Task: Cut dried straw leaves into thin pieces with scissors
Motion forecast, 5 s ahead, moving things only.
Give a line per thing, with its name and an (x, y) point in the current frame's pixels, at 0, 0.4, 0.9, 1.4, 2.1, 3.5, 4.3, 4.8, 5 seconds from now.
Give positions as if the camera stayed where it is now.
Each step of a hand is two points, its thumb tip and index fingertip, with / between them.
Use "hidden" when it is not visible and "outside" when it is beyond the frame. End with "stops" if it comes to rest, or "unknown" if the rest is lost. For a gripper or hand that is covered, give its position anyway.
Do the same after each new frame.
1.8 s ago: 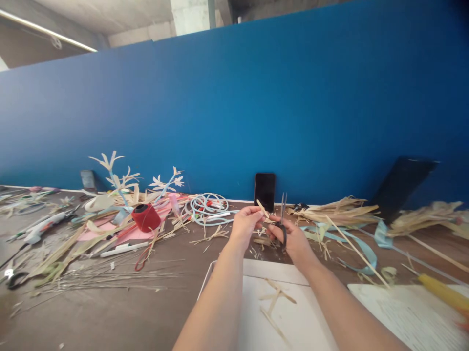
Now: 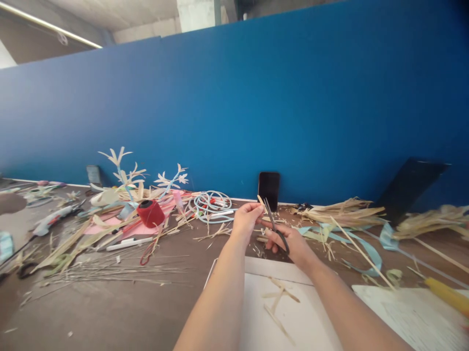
black-handled scissors: (273, 225) (272, 227) (274, 227) (273, 227) (273, 227) (280, 222) (285, 220) (295, 218) (299, 221)
right hand: (266, 231)/(261, 223) (265, 233)/(260, 227) (265, 233)/(261, 226) (264, 234)/(261, 226) (264, 232)/(261, 228) (271, 226)/(269, 221) (274, 221)/(273, 217) (286, 217)/(282, 215) (289, 217)/(285, 215)

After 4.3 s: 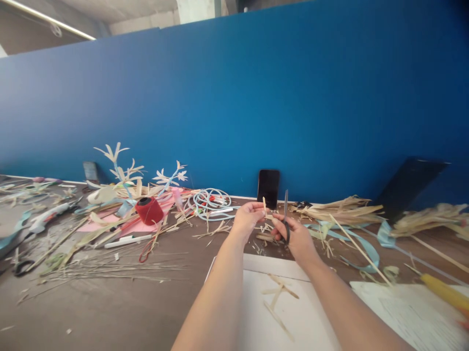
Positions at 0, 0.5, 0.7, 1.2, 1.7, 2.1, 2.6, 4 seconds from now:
black-handled scissors: (285, 217) (300, 216) (307, 221) (312, 225) (309, 223) (305, 221) (265, 220) (241, 218)
short dried straw leaf strip: (265, 204) (266, 202) (271, 199) (283, 289) (278, 293) (278, 293) hidden hidden
left hand: (268, 210)/(265, 205) (269, 207)/(268, 205) (273, 206)/(271, 202) (275, 288)/(276, 294) (258, 275)/(270, 277) (255, 231)/(255, 227) (261, 219)/(264, 220) (245, 225)/(238, 212)
right hand: (274, 219)/(272, 215) (286, 215)/(282, 212) (289, 215)/(284, 212) (292, 217)/(284, 215) (289, 217)/(282, 214) (284, 217)/(290, 212) (261, 236)/(260, 221) (271, 228)/(269, 233)

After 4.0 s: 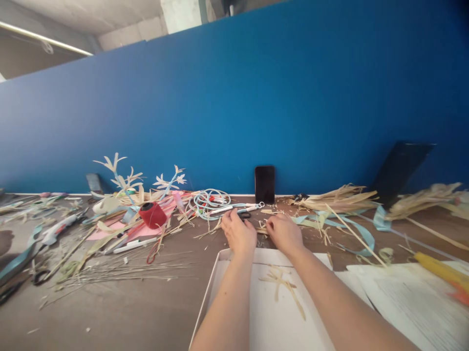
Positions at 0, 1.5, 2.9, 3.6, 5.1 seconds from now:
black-handled scissors: (239, 214) (233, 211) (233, 211) (231, 207) (295, 208)
thin dried straw leaf strip: hidden (273, 220) (238, 211) (239, 207) (261, 213)
left hand: (244, 221)/(237, 209) (269, 228)/(273, 221) (240, 215)/(240, 214) (241, 214)/(241, 212) (265, 219)/(265, 221)
right hand: (269, 223)/(269, 227) (277, 212)/(276, 215) (246, 225)/(246, 222) (245, 217)/(241, 212) (279, 217)/(281, 206)

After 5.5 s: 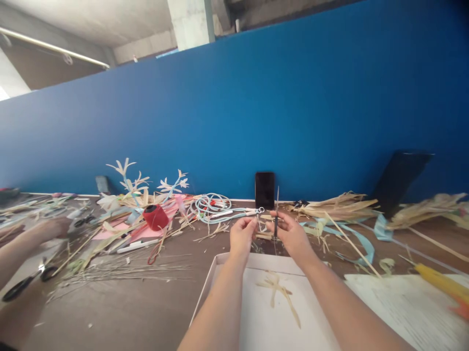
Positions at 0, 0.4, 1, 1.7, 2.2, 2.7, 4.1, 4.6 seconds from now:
black-handled scissors: (276, 215) (266, 232) (261, 236) (266, 232) (264, 235) (264, 235) (275, 217) (275, 217)
thin dried straw leaf strip: (258, 215) (247, 215) (250, 216) (251, 217) (252, 217) (255, 218) (268, 229) (268, 228)
left hand: (256, 219)/(257, 222) (245, 213)/(244, 216) (247, 213)/(246, 218) (248, 214)/(247, 219) (253, 217)/(254, 218) (255, 220)/(258, 219) (268, 228)/(269, 231) (273, 231)/(272, 231)
right hand: (268, 224)/(270, 212) (267, 235)/(262, 228) (265, 240)/(260, 233) (267, 234)/(263, 229) (266, 239)/(261, 233) (264, 239)/(260, 233) (273, 224)/(272, 213) (271, 224)/(273, 213)

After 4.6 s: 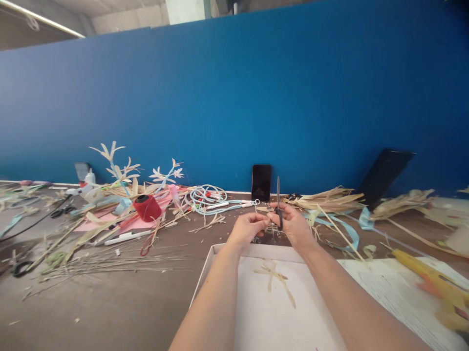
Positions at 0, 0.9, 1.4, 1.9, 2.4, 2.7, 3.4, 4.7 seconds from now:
black-handled scissors: (278, 206) (257, 223) (255, 221) (252, 221) (255, 214) (263, 216) (279, 225) (276, 233)
thin dried straw leaf strip: (267, 218) (253, 206) (252, 205) (253, 206) (254, 207) (253, 208) (261, 212) (259, 213)
long thin wooden stick: (341, 234) (341, 234) (341, 234) (341, 234) (341, 234) (341, 234) (341, 234) (350, 226)
left hand: (272, 221)/(270, 221) (254, 210)/(253, 205) (255, 210)/(253, 204) (256, 210)/(253, 204) (255, 210)/(254, 205) (255, 210)/(254, 207) (262, 215)/(261, 213) (259, 216)/(260, 213)
right hand: (269, 214)/(271, 204) (260, 225)/(256, 218) (259, 225)/(256, 218) (259, 225)/(255, 218) (260, 223)/(262, 213) (270, 226)/(277, 224) (276, 239)/(283, 233) (348, 225)/(351, 231)

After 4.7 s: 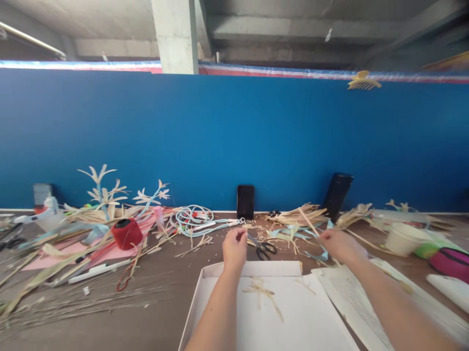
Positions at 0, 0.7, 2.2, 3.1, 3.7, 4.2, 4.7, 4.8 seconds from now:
thin dried straw leaf strip: (245, 230) (243, 225) (257, 233) (256, 233) (250, 237) (252, 226) (250, 237) (250, 237)
long thin wooden stick: (320, 237) (268, 219) (260, 225) (259, 225) (253, 238) (260, 224) (252, 238) (252, 238)
left hand: (245, 233)/(246, 230) (244, 227)/(244, 226) (256, 237)/(256, 238) (251, 239)/(250, 243) (249, 239)/(249, 242) (248, 234)/(249, 238) (248, 238)/(248, 241) (248, 238)/(249, 241)
right hand: (318, 236)/(321, 241) (267, 223)/(266, 218) (264, 233)/(261, 228) (268, 232)/(261, 223) (255, 240)/(248, 234) (265, 233)/(261, 223) (255, 241)/(248, 233) (256, 240)/(249, 232)

